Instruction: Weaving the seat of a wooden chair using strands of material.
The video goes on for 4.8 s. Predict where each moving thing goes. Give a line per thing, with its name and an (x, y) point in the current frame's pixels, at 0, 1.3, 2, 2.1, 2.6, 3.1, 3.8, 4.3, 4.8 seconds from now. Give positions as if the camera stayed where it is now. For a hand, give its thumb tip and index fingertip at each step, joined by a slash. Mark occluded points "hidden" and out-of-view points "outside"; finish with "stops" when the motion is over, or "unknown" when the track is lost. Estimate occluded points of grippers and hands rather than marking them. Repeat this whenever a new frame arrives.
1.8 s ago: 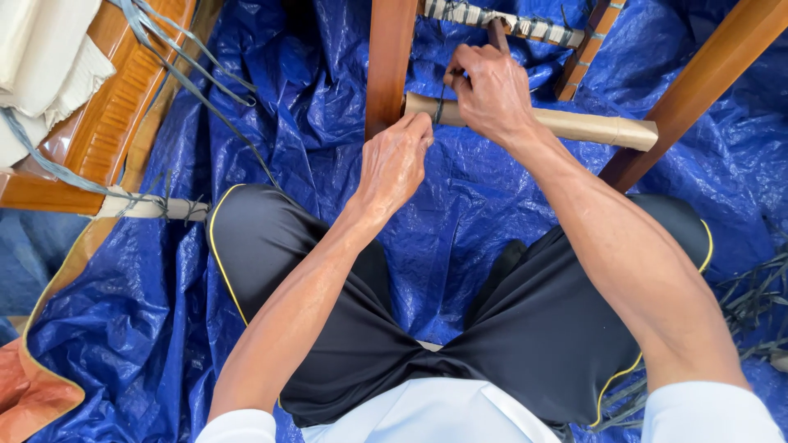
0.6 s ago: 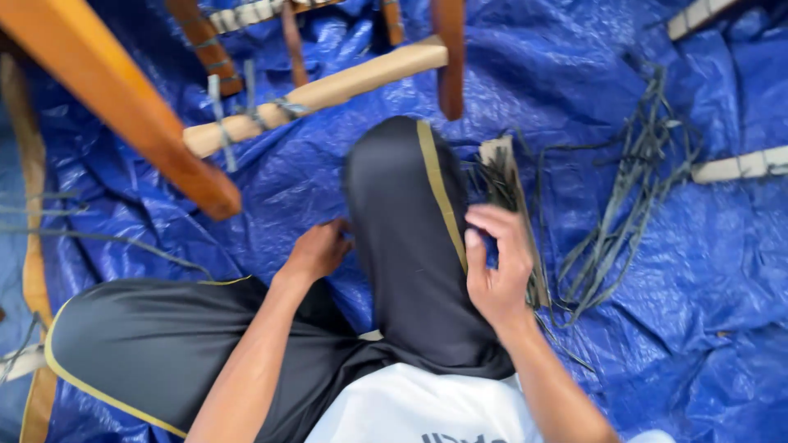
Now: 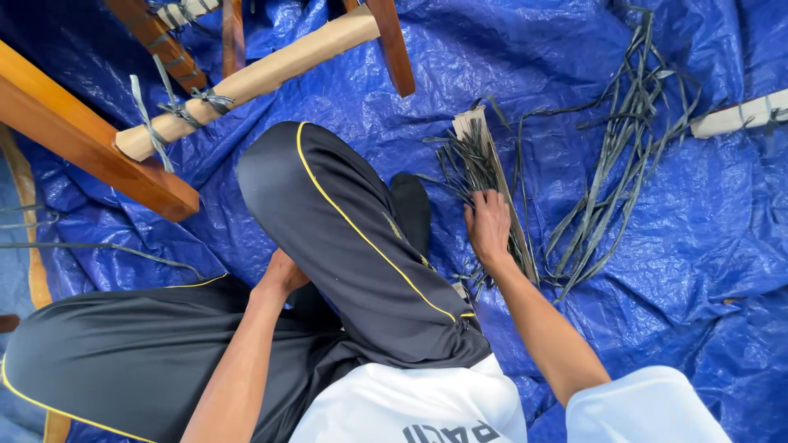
dark grey tying strip: hidden (296, 82) (243, 22) (243, 32) (296, 173) (330, 176) (268, 93) (280, 100) (255, 93)
dark grey tying strip: hidden (211, 133) outside outside (225, 139) (283, 221) stops
left hand: (321, 259)/(322, 244) (358, 142)/(342, 47) outside outside (268, 155)/(271, 161) (248, 79)/(232, 45) (240, 58)/(236, 53) (251, 45)/(243, 40) (231, 53)/(222, 50)
right hand: (467, 207)/(472, 197) (373, 94)/(397, 102) (276, 66)/(276, 66) (270, 65)/(268, 73) (315, 193)/(320, 152) (319, 134)/(308, 133) (273, 55)/(269, 71) (276, 64)/(274, 89) (271, 117)/(271, 134)

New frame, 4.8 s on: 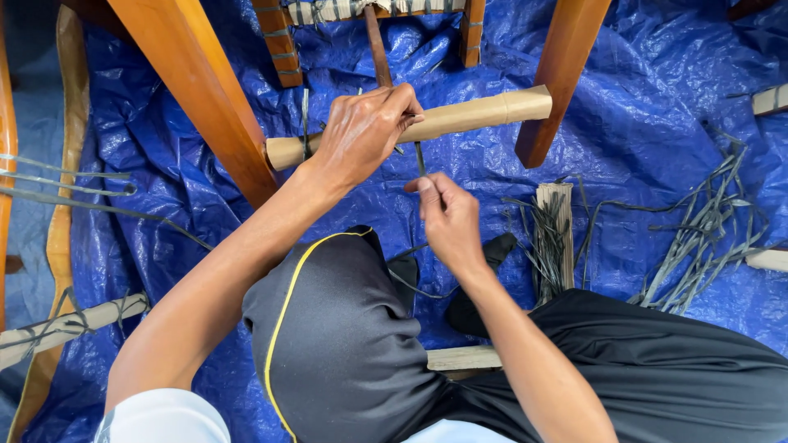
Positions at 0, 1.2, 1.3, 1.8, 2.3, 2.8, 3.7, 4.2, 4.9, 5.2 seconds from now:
dark grey tying strip: (419, 154) (421, 124) (421, 125) (422, 129) (421, 130) (427, 130) (423, 131) (430, 130) stops
left hand: (416, 115)/(410, 111) (421, 104)/(414, 98) (423, 99)/(413, 92) (415, 70)/(402, 74) (414, 78)/(397, 73) (419, 117)/(409, 106) (410, 41)/(425, 53) (413, 102)/(434, 101) (414, 66)/(411, 66) (411, 135)/(417, 117)
right hand: (422, 178)/(410, 189) (416, 153)/(428, 125) (404, 145)/(407, 124) (420, 167)/(404, 176) (435, 183)/(433, 189) (427, 83)/(434, 96) (428, 102)/(424, 115) (435, 109)/(434, 98) (432, 151)/(445, 153) (456, 91)/(459, 91)

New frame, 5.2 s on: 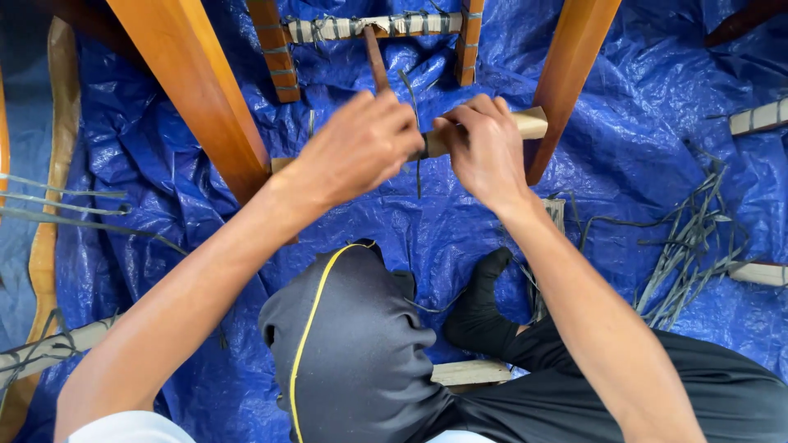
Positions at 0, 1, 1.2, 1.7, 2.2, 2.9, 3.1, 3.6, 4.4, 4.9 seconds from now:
left hand: (404, 155)/(409, 138) (417, 151)/(412, 142) (422, 127)/(414, 119) (424, 156)/(403, 156) (425, 165)/(415, 155) (420, 148)/(415, 115) (414, 150)/(409, 116) (418, 150)/(411, 117) (408, 135)/(409, 120) (409, 138)/(407, 132)
right hand: (447, 113)/(450, 112) (420, 117)/(424, 120) (424, 136)/(427, 137) (421, 129)/(423, 138) (420, 134)/(429, 142) (427, 147)/(429, 139) (426, 141)/(427, 137) (423, 135)/(431, 140) (422, 142)/(425, 132) (418, 136)/(430, 130)

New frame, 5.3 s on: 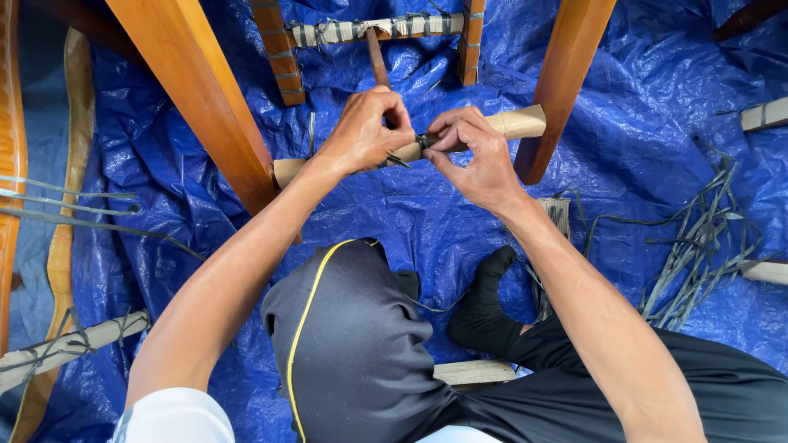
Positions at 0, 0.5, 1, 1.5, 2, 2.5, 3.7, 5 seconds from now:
dark grey tying strip: (422, 143) (426, 147) (427, 170) stops
dark grey tying strip: (430, 309) (430, 309) (410, 298) (451, 194) (444, 205) (444, 170) (460, 171) (440, 155)
left hand: (411, 136)/(402, 131) (409, 124)/(403, 120) (419, 123)/(429, 101) (433, 127)/(431, 117) (443, 128)/(425, 130) (442, 126)/(442, 118) (434, 162)/(437, 159) (441, 127)/(428, 123)
right hand: (429, 155)/(440, 150) (435, 174)/(448, 167) (418, 307)/(422, 295) (445, 188)/(435, 183) (436, 158)/(433, 158) (441, 159)/(433, 166) (444, 85)/(439, 100) (420, 156)/(408, 157)

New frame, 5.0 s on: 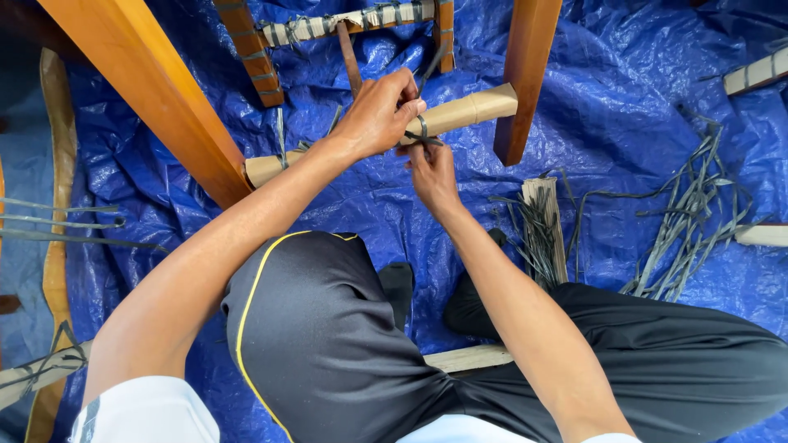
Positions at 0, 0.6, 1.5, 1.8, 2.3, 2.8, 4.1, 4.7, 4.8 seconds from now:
dark grey tying strip: (422, 126) (427, 121) (433, 109) (439, 114) (423, 121) (427, 122) (418, 122) (430, 115) (431, 116)
left hand: (424, 103)/(411, 101) (428, 94)/(414, 90) (435, 105)/(423, 98) (442, 99)/(419, 94) (425, 49)/(431, 68) (416, 105)/(431, 107) (403, 115)/(397, 106) (431, 121)/(427, 100) (423, 117)/(421, 106)
right hand: (408, 138)/(396, 140) (459, 151)/(453, 162) (434, 111)/(435, 103) (438, 95)/(438, 95) (429, 106)/(422, 114) (431, 114)/(433, 107) (440, 99)/(443, 109) (436, 109)/(432, 114) (432, 110)/(429, 120)

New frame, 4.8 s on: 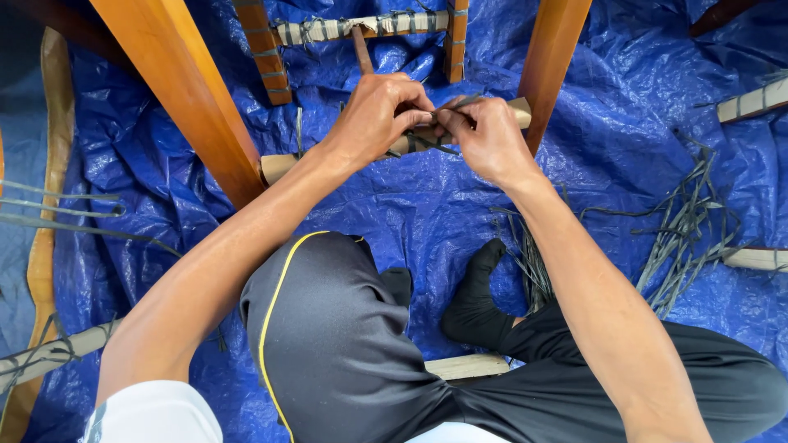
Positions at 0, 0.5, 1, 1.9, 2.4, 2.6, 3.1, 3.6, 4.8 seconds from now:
dark grey tying strip: (438, 119) (441, 121) (440, 122) (439, 128) (440, 126) (436, 126) (437, 127) (435, 131) (463, 143)
left hand: (430, 120)/(429, 109) (432, 125)/(427, 117) (436, 122)/(433, 113) (434, 117)/(427, 111) (433, 134)/(425, 124) (432, 131)/(426, 122) (425, 140)/(418, 134) (420, 146)/(412, 140) (504, 132)/(519, 115)
right hand: (440, 113)/(436, 123) (443, 110)/(445, 114) (442, 110)/(444, 111) (431, 134)/(441, 129) (447, 127)/(441, 130) (447, 125)/(441, 130) (442, 104)/(446, 106) (476, 101)/(480, 105) (540, 248)/(546, 241)

